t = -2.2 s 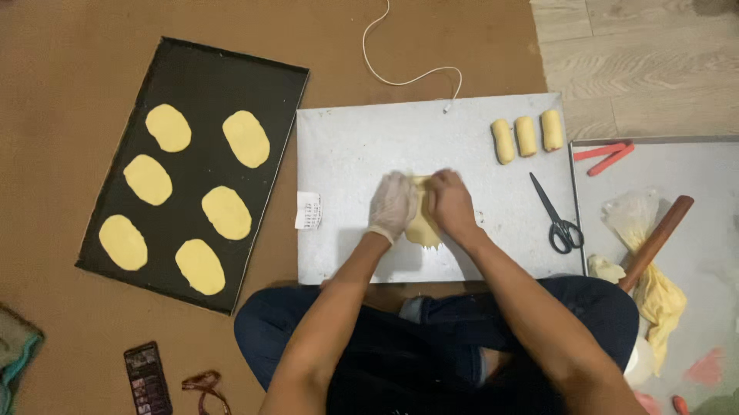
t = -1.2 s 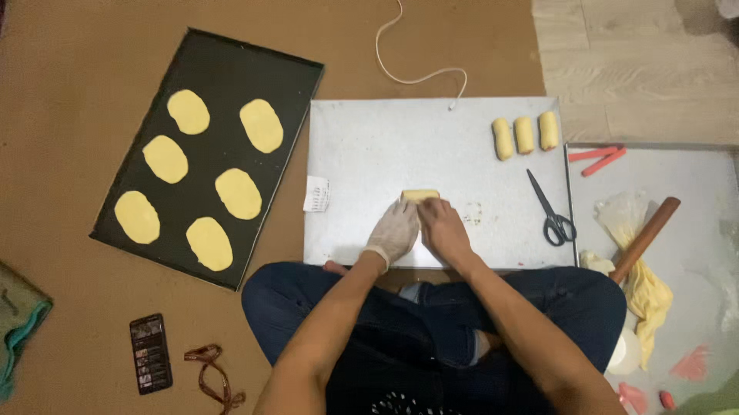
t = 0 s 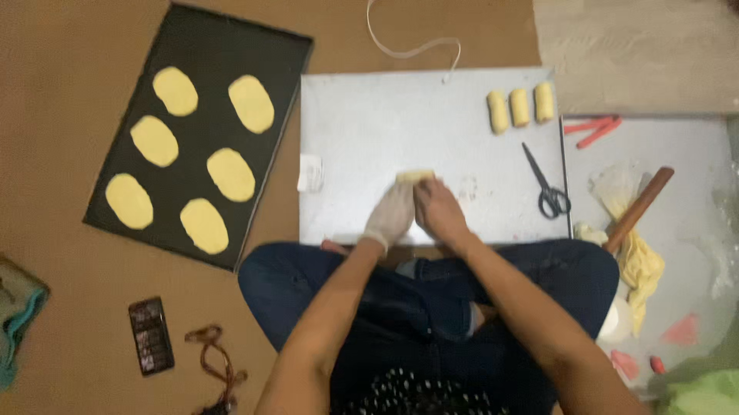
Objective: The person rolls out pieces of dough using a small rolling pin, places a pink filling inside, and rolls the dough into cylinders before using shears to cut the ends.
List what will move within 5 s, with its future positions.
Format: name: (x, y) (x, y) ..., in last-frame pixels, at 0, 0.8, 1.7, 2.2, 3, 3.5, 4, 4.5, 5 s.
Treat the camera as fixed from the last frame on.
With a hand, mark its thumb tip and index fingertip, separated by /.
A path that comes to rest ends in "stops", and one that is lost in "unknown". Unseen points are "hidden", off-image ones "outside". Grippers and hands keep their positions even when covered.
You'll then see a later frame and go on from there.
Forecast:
yellow dough roll with pink filling: (416, 178) (417, 194) (410, 220) (435, 141) (438, 173) (438, 173) (438, 173) (442, 183) (405, 206)
white printed paper slip: (309, 173) (309, 173) (309, 173) (309, 173) (420, 250) (699, 301) (664, 336) (648, 334) (648, 334)
left hand: (412, 203)/(415, 191) (414, 225)/(411, 214) (344, 193)/(345, 181) (321, 186)/(323, 177) (427, 247)/(422, 244) (369, 231)/(364, 204) (406, 218)/(414, 191) (435, 189)/(439, 179) (400, 214)/(401, 198)
right hand: (418, 202)/(413, 189) (423, 227)/(413, 208) (424, 219)/(420, 202) (431, 145)/(435, 130) (431, 261)/(434, 244) (719, 309)/outside (667, 333)/(695, 326) (574, 298)/(609, 285) (457, 237)/(453, 223)

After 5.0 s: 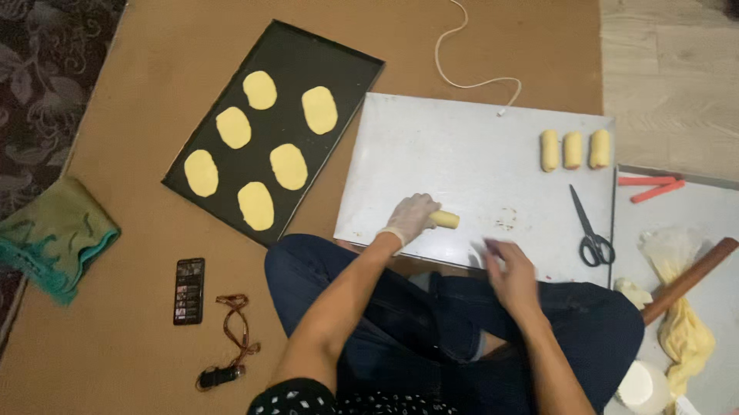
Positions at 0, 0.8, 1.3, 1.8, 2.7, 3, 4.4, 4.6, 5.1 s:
black scissors: (589, 234) (589, 234) (585, 231) (573, 220) (480, 220) (451, 213) (440, 211) (432, 204) (444, 194)
left hand: (435, 226)/(438, 212) (442, 218)/(442, 217) (409, 206)/(414, 195) (413, 208)/(419, 200) (413, 208)/(419, 203) (415, 210)/(420, 205) (412, 207)/(415, 194) (417, 204)/(412, 200) (402, 203)/(406, 198)
right hand: (486, 254)/(485, 240) (470, 220)/(476, 192) (589, 254)/(604, 239) (563, 241)/(573, 221) (478, 249)/(490, 219) (461, 234)/(461, 209) (446, 233)/(444, 199) (437, 224)/(437, 198) (448, 217)/(447, 188)

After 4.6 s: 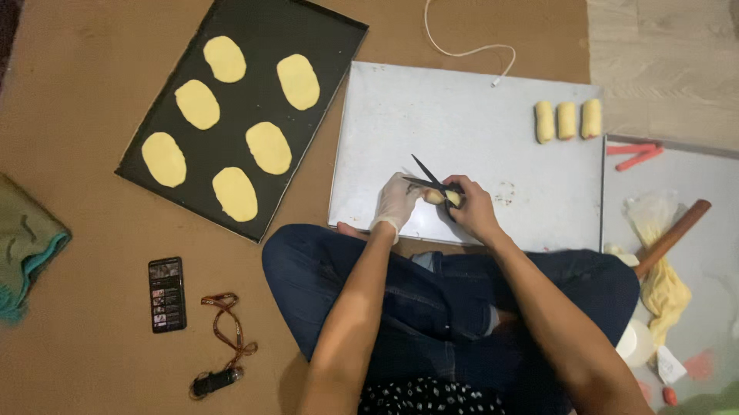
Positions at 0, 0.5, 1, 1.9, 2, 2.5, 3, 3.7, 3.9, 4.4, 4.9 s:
black scissors: (439, 187) (455, 176) (462, 190) (445, 188) (442, 188) (437, 187) (429, 187) (438, 183) stops
left hand: (422, 188)/(416, 184) (404, 186)/(407, 182) (407, 181)/(398, 171) (416, 190)/(423, 177) (414, 189)/(420, 176) (415, 187)/(419, 180) (425, 197)/(429, 177) (410, 194)/(408, 179) (412, 195)/(404, 185) (416, 188)/(412, 181) (411, 184)/(404, 176)
right hand: (446, 208)/(445, 181) (461, 201)/(459, 171) (479, 211)/(476, 183) (464, 188)/(466, 191) (464, 188)/(467, 191) (465, 195)/(464, 199) (452, 191)/(451, 194) (440, 202)/(440, 173) (445, 200)/(442, 172) stops

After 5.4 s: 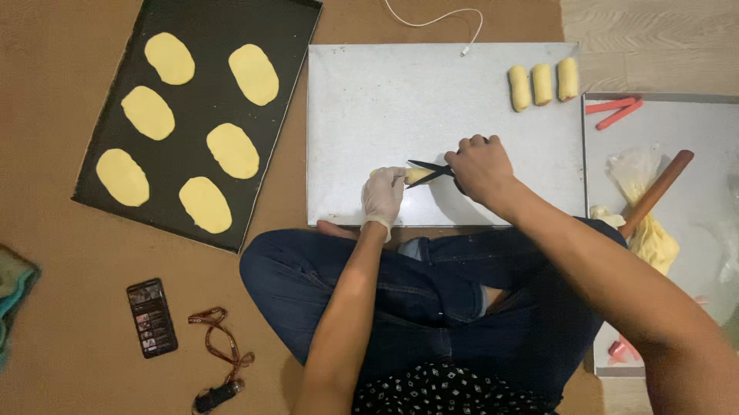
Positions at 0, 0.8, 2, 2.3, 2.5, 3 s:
black scissors: (440, 171) (425, 173) (432, 163) (479, 155) (490, 179) (516, 190)
left hand: (401, 177)/(406, 173) (404, 180)/(404, 155) (398, 178)/(402, 169) (385, 160)/(368, 137) (350, 157)/(356, 146) (432, 165)/(456, 156)
right hand: (464, 172)/(455, 162) (452, 169)/(453, 174) (430, 186)/(432, 157) (479, 187)/(490, 146) (504, 203)/(514, 181) (442, 282)/(451, 256)

